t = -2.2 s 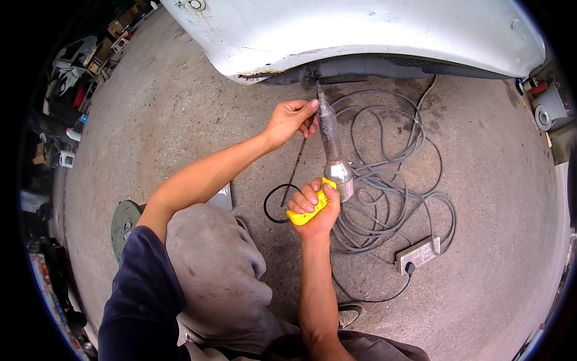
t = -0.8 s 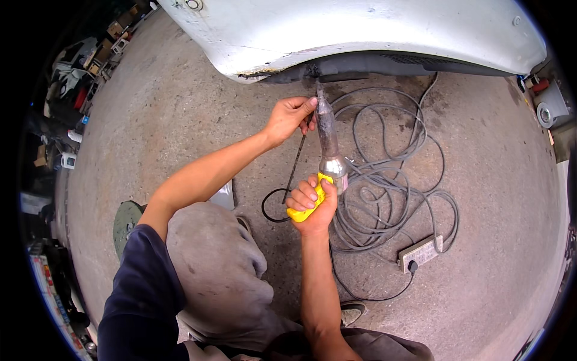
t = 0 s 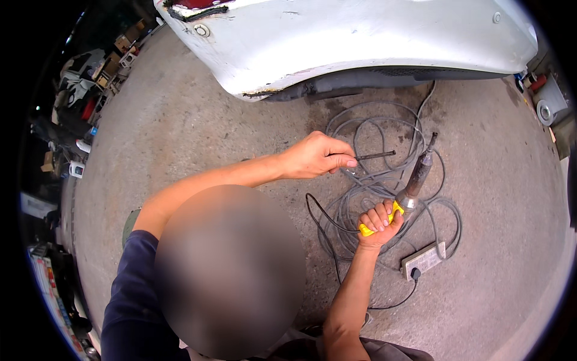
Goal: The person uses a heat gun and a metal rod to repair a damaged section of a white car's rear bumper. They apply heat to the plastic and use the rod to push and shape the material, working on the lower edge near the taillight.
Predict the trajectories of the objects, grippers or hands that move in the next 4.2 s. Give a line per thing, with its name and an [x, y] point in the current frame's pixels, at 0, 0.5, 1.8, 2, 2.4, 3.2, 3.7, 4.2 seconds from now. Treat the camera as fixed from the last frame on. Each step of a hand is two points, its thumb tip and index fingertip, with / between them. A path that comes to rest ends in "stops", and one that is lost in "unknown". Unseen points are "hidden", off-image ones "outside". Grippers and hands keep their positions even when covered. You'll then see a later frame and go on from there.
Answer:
heat gun with yellow handle: [411, 191] [412, 182] [414, 177] [421, 178] [436, 177] [393, 175] [398, 164] [400, 157]
long thin dark rod: [311, 164] [178, 163] [142, 85] [161, 79] [192, 139] [156, 175] [232, 187] [238, 205]
left hand: [351, 163]/[345, 163] [237, 140]/[240, 144] [170, 97]/[181, 107] [240, 98]/[248, 109] [248, 131]/[258, 130] [238, 130]/[250, 127] [278, 123]/[284, 119] [288, 131]/[289, 119]
right hand: [401, 212]/[391, 213] [407, 207]/[399, 208] [405, 204]/[398, 203] [412, 205]/[405, 206] [441, 207]/[440, 195] [398, 223]/[406, 204] [388, 220]/[407, 206] [389, 213]/[398, 201]

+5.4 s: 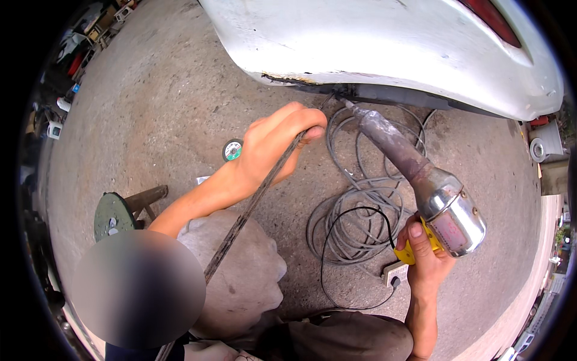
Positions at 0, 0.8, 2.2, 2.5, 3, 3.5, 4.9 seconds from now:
long thin dark rod: [242, 220] [238, 215] [261, 180] [253, 183] [244, 188] [243, 193] [241, 171]
left hand: [308, 132]/[319, 122] [309, 130]/[320, 122] [320, 126]/[327, 121] [318, 125]/[327, 121] [318, 124]/[328, 121] [321, 127]/[331, 125] [312, 120]/[319, 114]
right hand: [413, 226]/[420, 212] [413, 223]/[419, 207] [422, 218]/[420, 209] [424, 217]/[421, 208] [424, 219]/[421, 210] [425, 221]/[422, 214] [420, 217]/[421, 208]

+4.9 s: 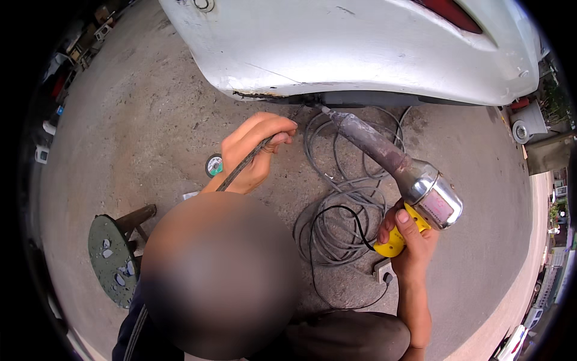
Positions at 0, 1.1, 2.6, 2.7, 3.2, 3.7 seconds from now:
long thin dark rod: [223, 187] [219, 155] [208, 214] [202, 215] [215, 187] [215, 192]
left hand: [285, 132]/[291, 125] [258, 127]/[270, 118] [287, 134]/[294, 126] [285, 133]/[291, 127] stops
right hand: [399, 212]/[400, 204] [389, 213]/[387, 204] [405, 216]/[404, 205] stops

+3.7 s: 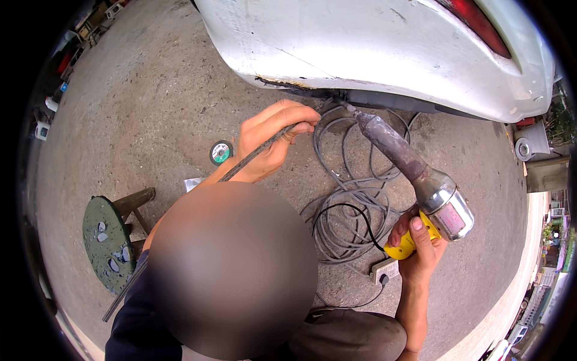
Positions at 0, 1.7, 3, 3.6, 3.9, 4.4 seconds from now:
long thin dark rod: [225, 178] [214, 179] stops

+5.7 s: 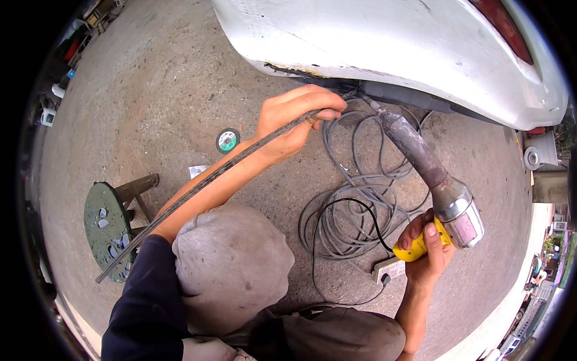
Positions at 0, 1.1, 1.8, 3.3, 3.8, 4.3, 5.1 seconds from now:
long thin dark rod: [222, 170] [239, 185] [213, 170] [218, 174] [219, 173] stops
left hand: [317, 109]/[342, 104] [338, 115]/[351, 107] [319, 119]/[318, 112] [316, 118]/[328, 112] [311, 118]/[327, 111] [308, 117]/[331, 111] [310, 117]/[334, 110]

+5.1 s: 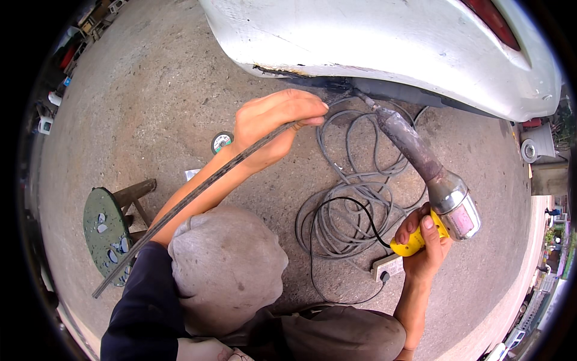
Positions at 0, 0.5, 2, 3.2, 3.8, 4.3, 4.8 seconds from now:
long thin dark rod: [215, 175] [216, 175] [220, 173] [223, 170] stops
left hand: [299, 116]/[321, 108] [303, 117]/[321, 109] [304, 112]/[325, 107] [309, 111]/[329, 107] [312, 110]/[331, 107] [310, 109]/[333, 105] [317, 106]/[332, 103]

